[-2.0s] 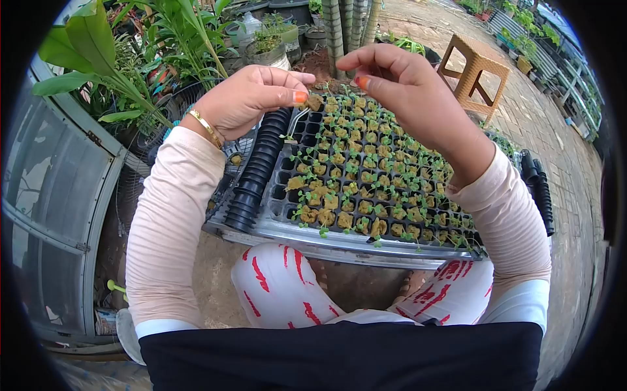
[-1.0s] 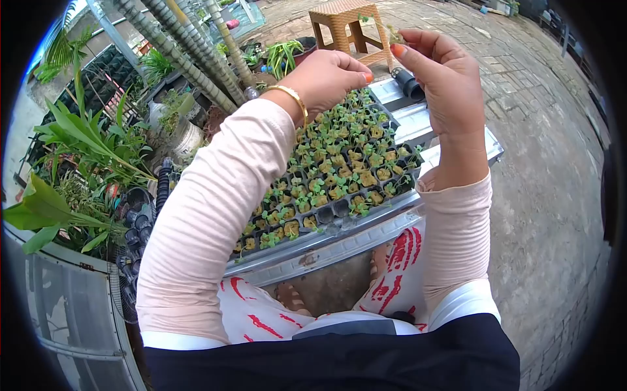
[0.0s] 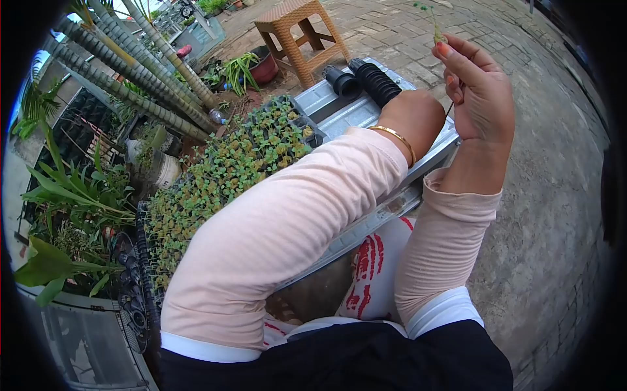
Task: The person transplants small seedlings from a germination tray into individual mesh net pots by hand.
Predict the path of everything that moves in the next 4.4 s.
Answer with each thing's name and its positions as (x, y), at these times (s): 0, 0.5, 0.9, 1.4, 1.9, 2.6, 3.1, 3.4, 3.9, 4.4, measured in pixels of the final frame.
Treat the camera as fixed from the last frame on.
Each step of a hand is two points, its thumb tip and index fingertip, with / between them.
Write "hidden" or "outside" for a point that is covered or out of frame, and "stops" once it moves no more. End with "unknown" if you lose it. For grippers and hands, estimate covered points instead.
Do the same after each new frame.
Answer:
seedling with brown root plug: (439, 38) (433, 36) (262, 77) (132, 260) (136, 280) (133, 275) (139, 268) (142, 265) stops
black plastic net pot: hidden (423, 146) (181, 199) (135, 306) (137, 294) (133, 294) (139, 287) stops
thin wooden stick: (450, 109) (446, 112) hidden hidden hidden hidden (118, 280) stops
left hand: (423, 122)/(422, 121) (401, 135)/(410, 124) (168, 206)/(165, 167) (125, 300)/(129, 285) (148, 292)/(135, 275) (139, 283)/(128, 276) (143, 273)/(130, 269) (147, 271)/(133, 267) unknown
right hand: (440, 45)/(443, 37) (436, 45)/(436, 34) (269, 92)/(272, 55) (135, 270)/(127, 245) (139, 289)/(131, 272) (126, 249)/(119, 235) (123, 295)/(127, 278) (126, 296)/(131, 281) stops

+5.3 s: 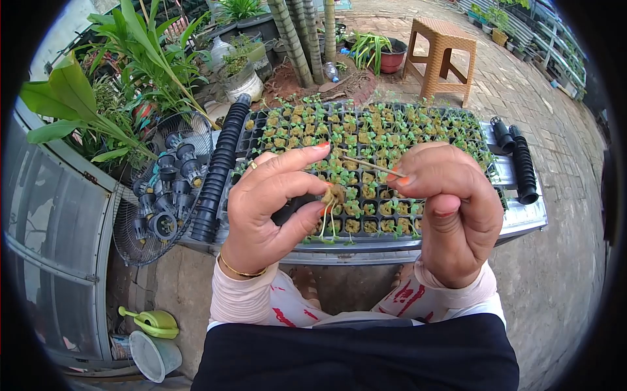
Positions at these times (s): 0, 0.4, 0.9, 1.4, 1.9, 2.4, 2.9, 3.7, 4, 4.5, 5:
seedling with brown root plug: (333, 196) (350, 222) (339, 207) (339, 207) (340, 206) (309, 187) (340, 182) (340, 179) (338, 182) (347, 190) (352, 188)
black plastic net pot: (292, 209) (307, 231) (295, 217) (298, 217) (299, 216) (301, 218) (316, 218) (284, 178) (284, 177) (290, 181) (298, 183)
thin wooden stick: (373, 166) (368, 178) (374, 214) (364, 213) (363, 213) hidden hidden hidden hidden hidden hidden
left hand: (322, 209)/(321, 188) (330, 228)/(339, 213) (324, 216)/(326, 198) (324, 216)/(329, 199) (324, 214)/(330, 198) (310, 209)/(312, 181) (304, 192)/(320, 173) (251, 153)/(274, 140) (247, 153)/(272, 138) (261, 157)/(277, 139) (275, 163)/(286, 140)
right hand: (430, 213)/(404, 187) (414, 197)/(399, 183) (442, 275)/(416, 232) (383, 260)/(384, 229) (383, 257)/(384, 228) (389, 215)/(384, 194) (344, 208)/(348, 174) (362, 198)/(357, 182) (362, 197)/(357, 183) (370, 205)/(344, 180) (363, 197)/(347, 174)

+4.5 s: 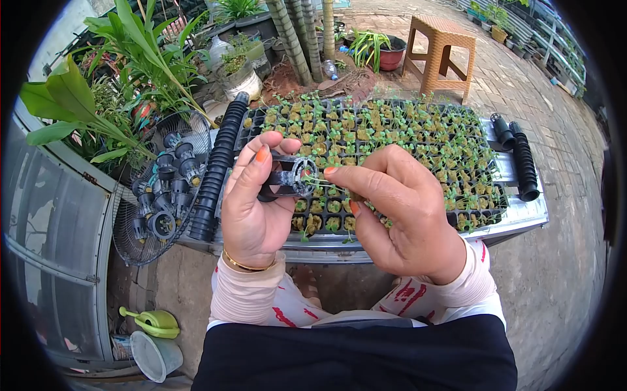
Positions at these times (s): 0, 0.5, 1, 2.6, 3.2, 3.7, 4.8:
seedling with brown root plug: (345, 187) (350, 185) (339, 188) (335, 178) (330, 185) (329, 185) (350, 176)
black plastic net pot: (287, 178) (295, 181) (300, 179) (300, 172) (296, 176) (303, 184) (373, 145)
left hand: (257, 155)/(273, 136) (271, 160)/(282, 136) (282, 169)/(289, 136) (294, 171)/(296, 127) (296, 179)/(289, 125) (328, 199)/(282, 119) (340, 191)/(342, 172)
right hand: (369, 202)/(342, 176) (362, 194)/(345, 170) (354, 198)/(347, 181) (345, 189)/(349, 178) (343, 197)/(343, 185) (357, 207)/(343, 147) (375, 170)/(375, 111)

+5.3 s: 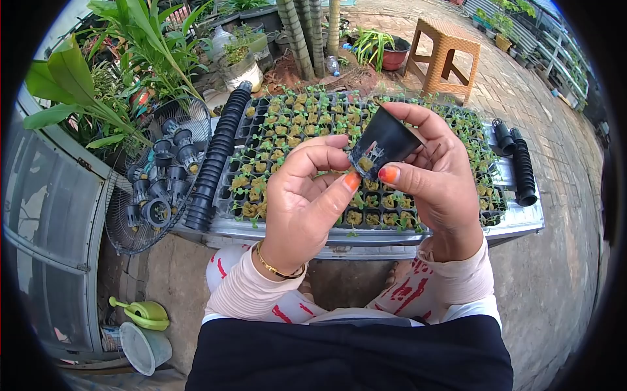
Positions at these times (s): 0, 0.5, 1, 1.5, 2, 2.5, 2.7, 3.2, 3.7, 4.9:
seedling with brown root plug: (363, 165) (364, 165) (363, 163) (336, 159) (243, 149) hidden hidden hidden hidden hidden
black plastic net pot: (384, 143) (382, 144) (387, 133) (357, 133) (246, 141) (178, 128) (168, 151) hidden hidden hidden
left hand: (351, 181)/(347, 159) (354, 183)/(351, 165) (347, 168)/(346, 153) (327, 169)/(327, 139) (246, 170)/(223, 134) (117, 175)/(116, 160) (122, 175)/(125, 162) (127, 168)/(131, 155) (203, 162)/(202, 146) (238, 173)/(237, 164)
right hand: (384, 170)/(387, 108) (383, 169)/(386, 113) (385, 148)/(390, 114) (350, 155)/(364, 109) (249, 163)/(230, 102) (178, 145)/(182, 114) (172, 168)/(176, 139) (177, 148)/(191, 133) (244, 68)/(251, 90) (244, 144)/(243, 143)

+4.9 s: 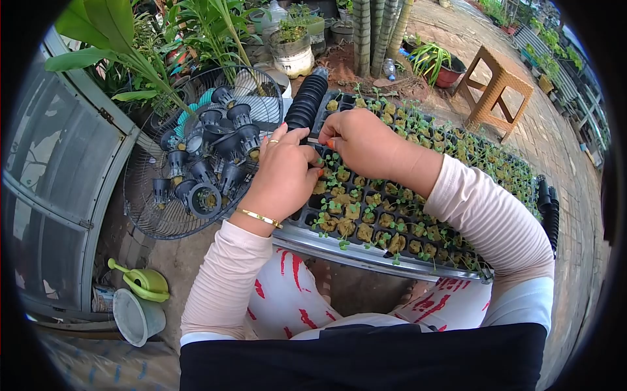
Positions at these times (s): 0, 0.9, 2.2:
seedling with brown root plug: hidden (323, 166) (359, 122)
left hand: (314, 172)/(314, 162) (308, 170)/(315, 162) (341, 116)/(351, 113)
right hand: (332, 143)/(328, 141) (338, 144)/(333, 143) (390, 118)/(388, 98)

